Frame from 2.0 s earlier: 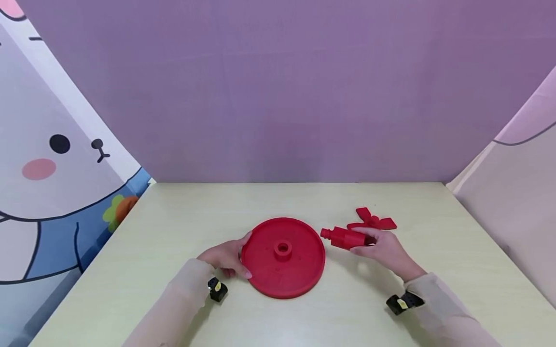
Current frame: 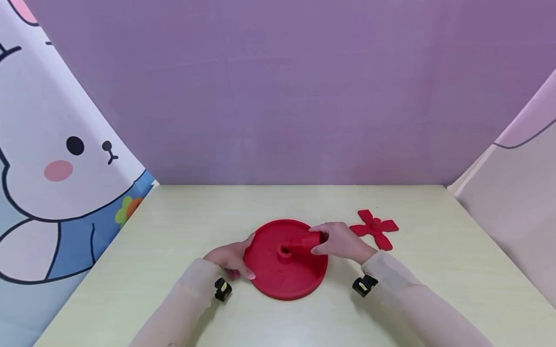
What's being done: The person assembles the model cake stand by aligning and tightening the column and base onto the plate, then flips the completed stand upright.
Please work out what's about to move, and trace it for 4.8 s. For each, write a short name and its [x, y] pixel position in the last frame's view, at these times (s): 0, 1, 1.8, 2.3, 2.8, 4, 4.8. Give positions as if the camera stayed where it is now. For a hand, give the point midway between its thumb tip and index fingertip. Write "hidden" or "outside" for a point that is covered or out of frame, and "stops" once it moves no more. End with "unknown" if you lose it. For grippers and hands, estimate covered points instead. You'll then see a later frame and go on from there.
red cylindrical column: [304, 242] [293, 237] [287, 237] stops
right hand: [309, 242] [290, 228] [280, 232] [281, 233] [278, 236] [284, 229] [281, 230]

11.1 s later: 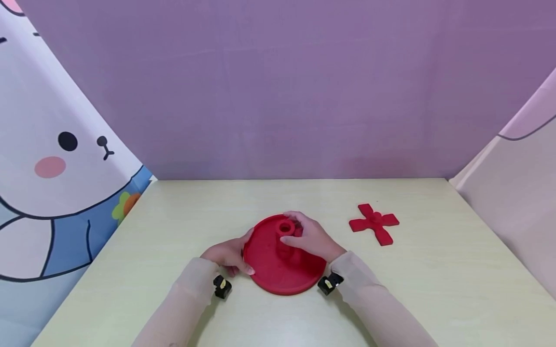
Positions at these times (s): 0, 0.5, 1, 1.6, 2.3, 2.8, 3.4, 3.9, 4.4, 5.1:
right hand: [281, 227] [282, 229] [281, 229] [281, 228] [281, 226] [280, 229] [279, 229] [282, 229] [322, 223] [375, 228]

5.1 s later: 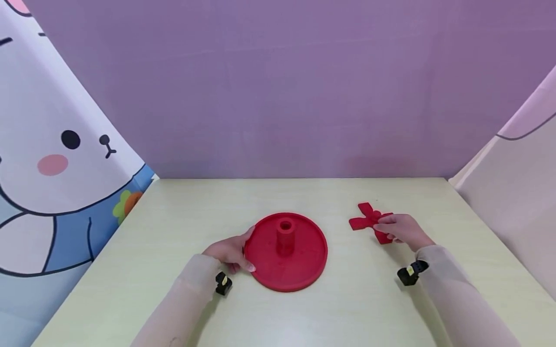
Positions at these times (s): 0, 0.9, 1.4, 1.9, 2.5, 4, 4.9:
red cross-shaped base: [374, 221] [373, 221] [369, 222] [363, 226] [364, 226] [356, 214] [331, 206]
right hand: [375, 226] [379, 233] [376, 234] [372, 237] [372, 235] [364, 214] [342, 207]

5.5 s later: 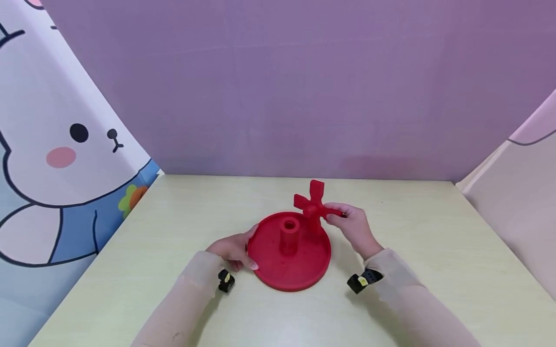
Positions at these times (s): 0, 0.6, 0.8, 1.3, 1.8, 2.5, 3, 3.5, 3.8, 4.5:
red cross-shaped base: [314, 208] [300, 209] [298, 209] [296, 211] [296, 212] [291, 217] [288, 219] stops
right hand: [325, 210] [310, 214] [309, 215] [305, 217] [305, 215] [299, 227] [298, 233] [301, 223] [306, 210] [293, 219]

